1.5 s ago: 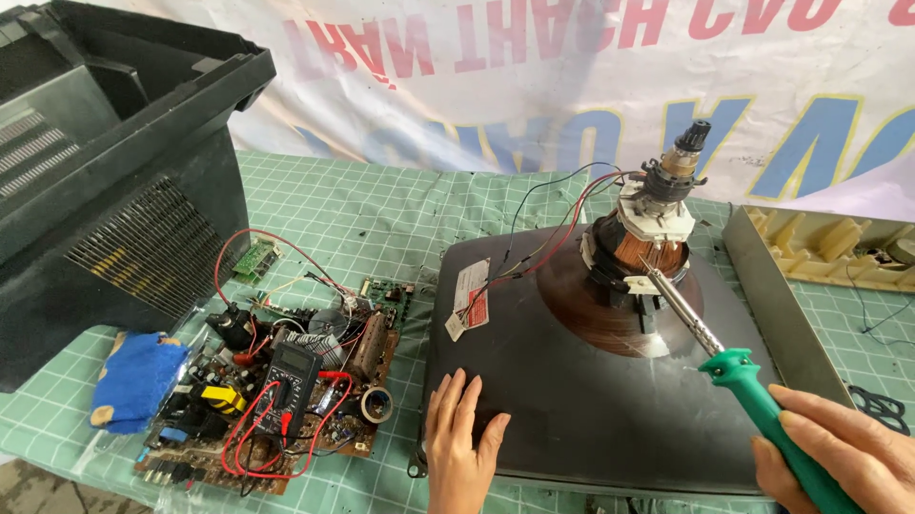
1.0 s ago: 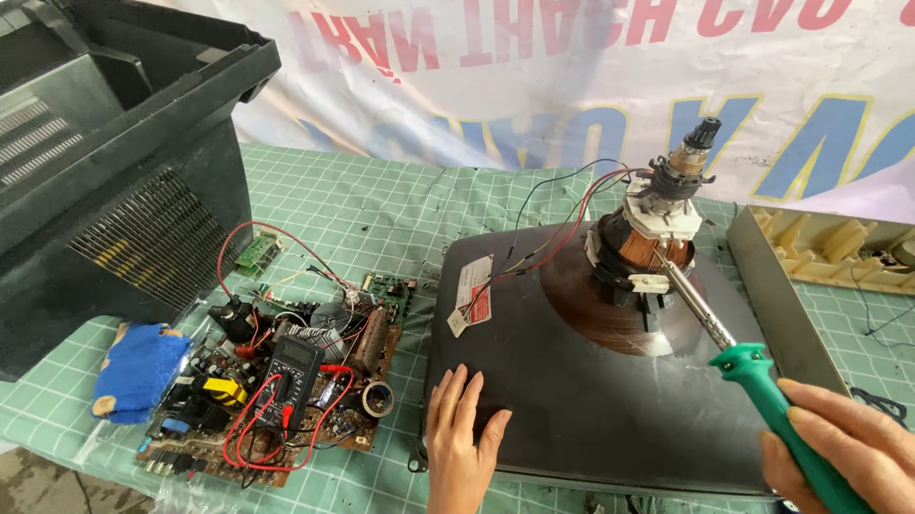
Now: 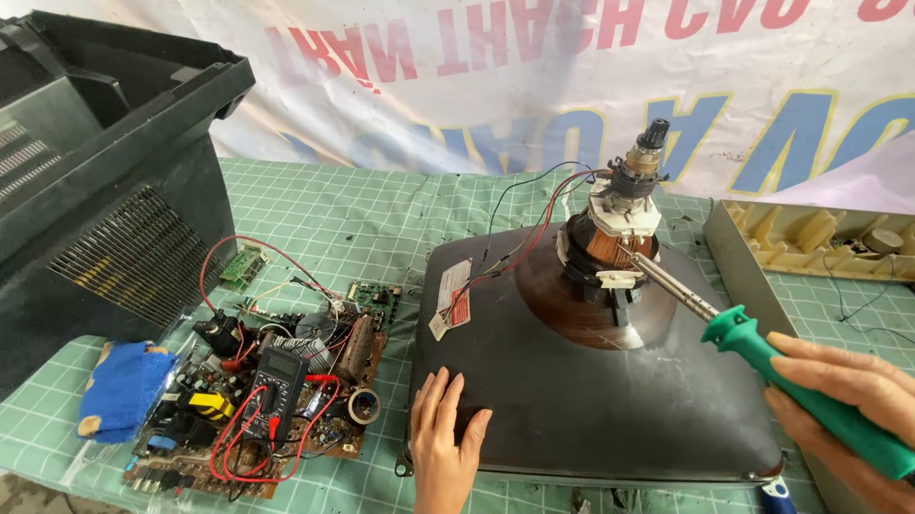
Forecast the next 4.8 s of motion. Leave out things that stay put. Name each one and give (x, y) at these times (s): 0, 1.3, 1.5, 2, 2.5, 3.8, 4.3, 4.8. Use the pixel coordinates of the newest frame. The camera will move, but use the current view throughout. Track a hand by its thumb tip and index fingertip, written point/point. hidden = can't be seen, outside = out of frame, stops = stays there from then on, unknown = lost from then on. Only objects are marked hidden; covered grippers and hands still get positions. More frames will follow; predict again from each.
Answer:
green-handled soldering iron: (733, 330) (768, 331) (771, 327) (781, 313) (780, 314) (784, 308) (776, 329) (777, 329)
right hand: (780, 419)/(785, 367) (816, 410)/(822, 360) (827, 394)/(830, 353) (847, 359)/(847, 322) (841, 361)/(846, 326) (852, 352)/(850, 312) (841, 371)/(834, 340) (834, 379)/(830, 345)

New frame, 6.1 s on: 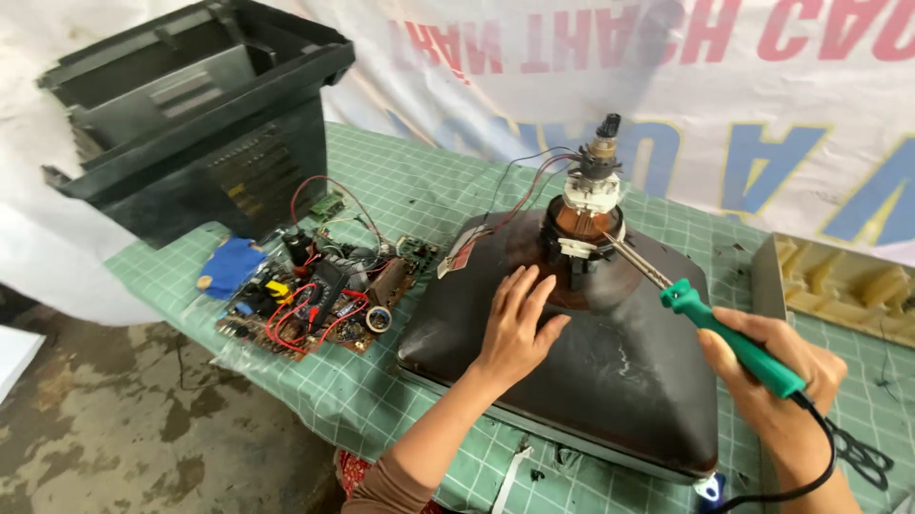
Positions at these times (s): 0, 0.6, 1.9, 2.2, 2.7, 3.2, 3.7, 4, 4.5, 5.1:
green-handled soldering iron: (682, 298) (678, 304) (685, 308) (683, 304) (682, 303) (680, 303) (683, 298) (688, 292) (742, 252) (694, 247)
left hand: (566, 316)/(548, 278) (560, 308)/(548, 279) (559, 306)/(548, 278) (561, 306)/(548, 278) (559, 306)/(548, 278) (558, 306)/(547, 277) (560, 306)/(549, 277) (562, 304)/(552, 274) (564, 299)/(553, 267) (558, 298)/(548, 269)
right hand: (705, 333)/(727, 314) (695, 362)/(703, 327) (713, 342)/(724, 323) (710, 338)/(720, 321) (707, 337)/(717, 319) (704, 338)/(712, 319) (707, 332)/(718, 314) (717, 332)/(723, 309) (796, 298)/(786, 274) (736, 282)/(737, 271)

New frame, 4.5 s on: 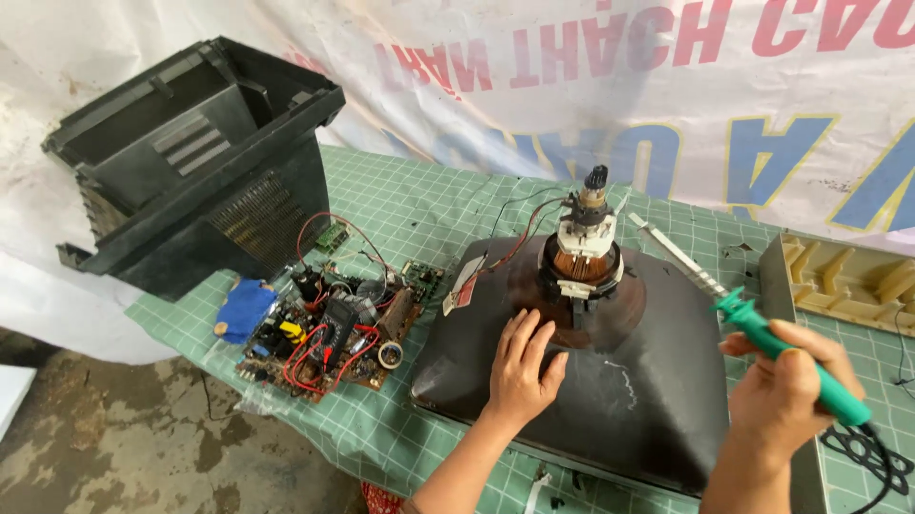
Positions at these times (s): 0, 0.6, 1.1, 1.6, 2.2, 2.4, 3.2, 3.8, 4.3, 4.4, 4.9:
green-handled soldering iron: (736, 307) (688, 303) (692, 304) (700, 310) (690, 322) (675, 334) (677, 338) (682, 340) (683, 343) (682, 340) (690, 319)
left hand: (565, 353)/(550, 323) (558, 353)/(546, 324) (579, 200)/(571, 156) (612, 189)/(616, 171) (631, 184)/(618, 172) (631, 180)/(624, 179) (607, 187)/(612, 172) (599, 192)/(602, 174) (599, 192)/(603, 175) (599, 191)/(604, 175) (567, 207)/(564, 180)
right hand: (793, 356)/(782, 331) (730, 344)/(733, 326) (737, 347)/(732, 329) (741, 354)/(740, 332) (713, 368)/(717, 343) (686, 382)/(699, 360) (699, 397)/(700, 362) (711, 394)/(708, 362) (712, 402)/(709, 365) (712, 396)/(710, 361) (739, 367)/(730, 339)

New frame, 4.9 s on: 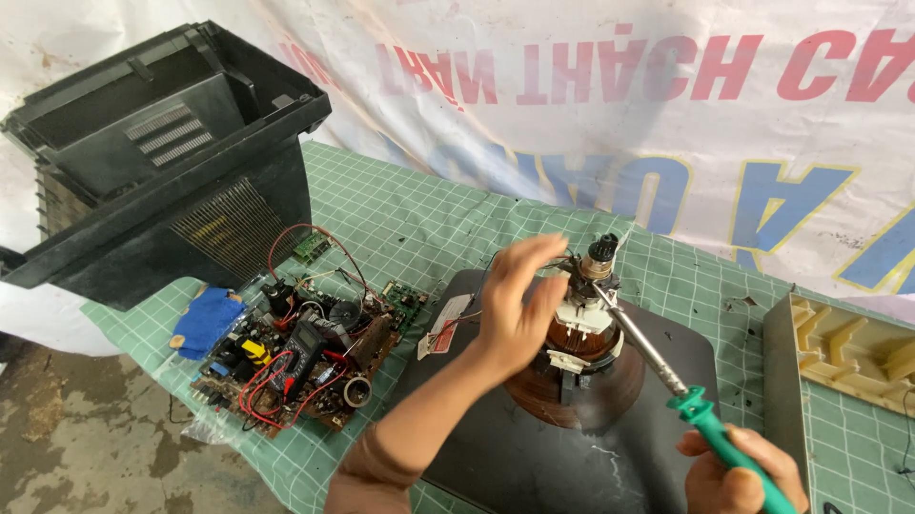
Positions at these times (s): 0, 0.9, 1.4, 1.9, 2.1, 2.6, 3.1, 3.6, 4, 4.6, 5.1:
green-handled soldering iron: (693, 407) (741, 384) (742, 375) (749, 367) (752, 367) (749, 371) (745, 383) (708, 440) (680, 421) (646, 429) (647, 424)
left hand: (569, 282)/(568, 249) (443, 453)/(429, 433) (388, 473)/(366, 448) (393, 469)/(373, 440) stops
right hand: (746, 479)/(737, 437) (835, 438)/(800, 418) (824, 405)/(793, 406) (845, 392)/(807, 385) (852, 390)/(807, 386) (846, 403)/(805, 398) (833, 424)/(804, 421) outside/(759, 475) (721, 480)/(729, 450) (661, 475)/(678, 463) (660, 472)/(678, 460)

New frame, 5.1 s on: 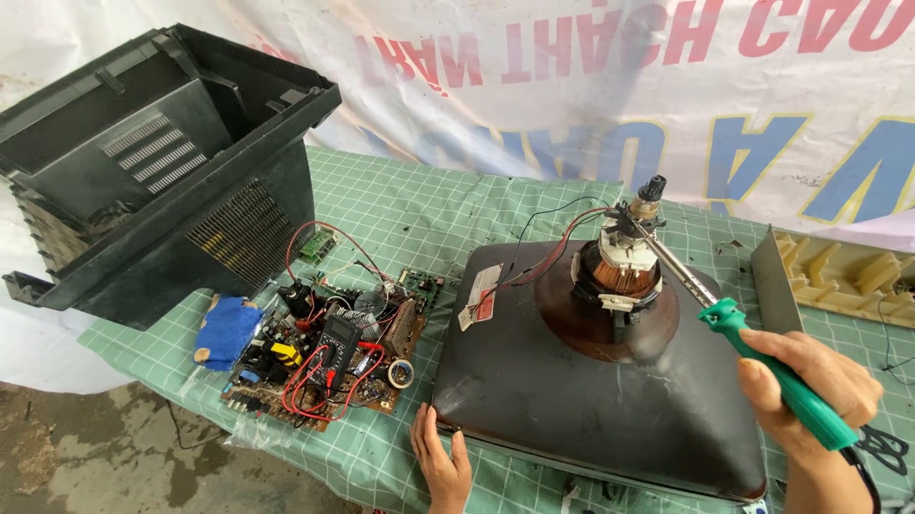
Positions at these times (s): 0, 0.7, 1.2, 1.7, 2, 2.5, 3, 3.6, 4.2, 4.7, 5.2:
green-handled soldering iron: (723, 317) (780, 331) (753, 318) (744, 314) (744, 316) (745, 315) (748, 314) (749, 315) (720, 327) (723, 332) (730, 325)
right hand: (744, 350)/(755, 340) (833, 376)/(821, 355) (788, 348)/(791, 334) (773, 343)/(781, 330) (769, 345)/(780, 331) (769, 342)/(781, 328) (772, 342)/(783, 327) (773, 348)/(782, 333) (725, 358)/(743, 352) (731, 365)/(746, 351) (743, 358)/(752, 345)

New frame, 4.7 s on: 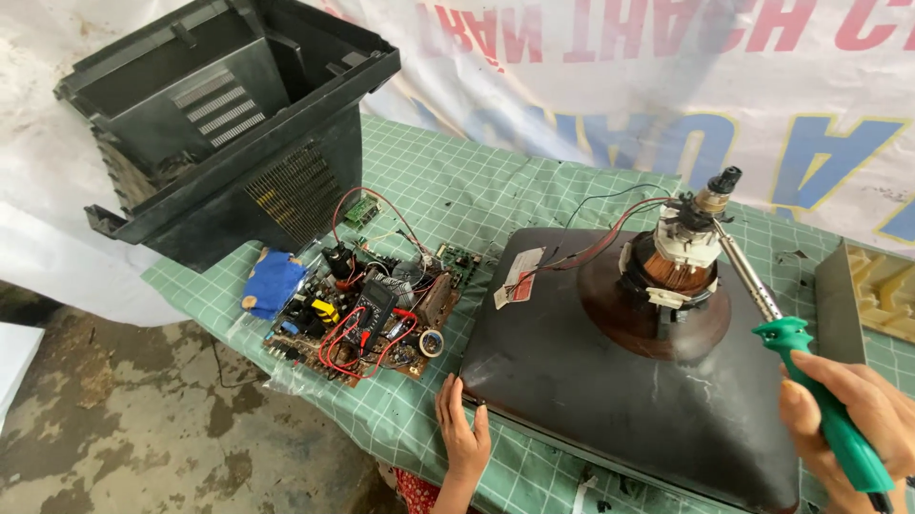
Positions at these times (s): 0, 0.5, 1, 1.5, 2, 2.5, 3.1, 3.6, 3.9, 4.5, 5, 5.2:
green-handled soldering iron: (783, 337) (794, 330) (781, 332) (774, 333) (763, 332) (754, 335) (763, 330) (807, 337) (816, 332) (825, 333) (794, 335) (835, 342)
right hand: (787, 372)/(807, 360) (805, 365)/(817, 354) (791, 369)/(803, 351) (776, 369)/(797, 352) (760, 367)/(781, 353) (750, 366)/(767, 350) (762, 369)/(780, 350) (823, 374)/(830, 355) (845, 367)/(844, 349) (865, 368)/(854, 349) (804, 370)/(815, 350) (866, 378)/(861, 354)

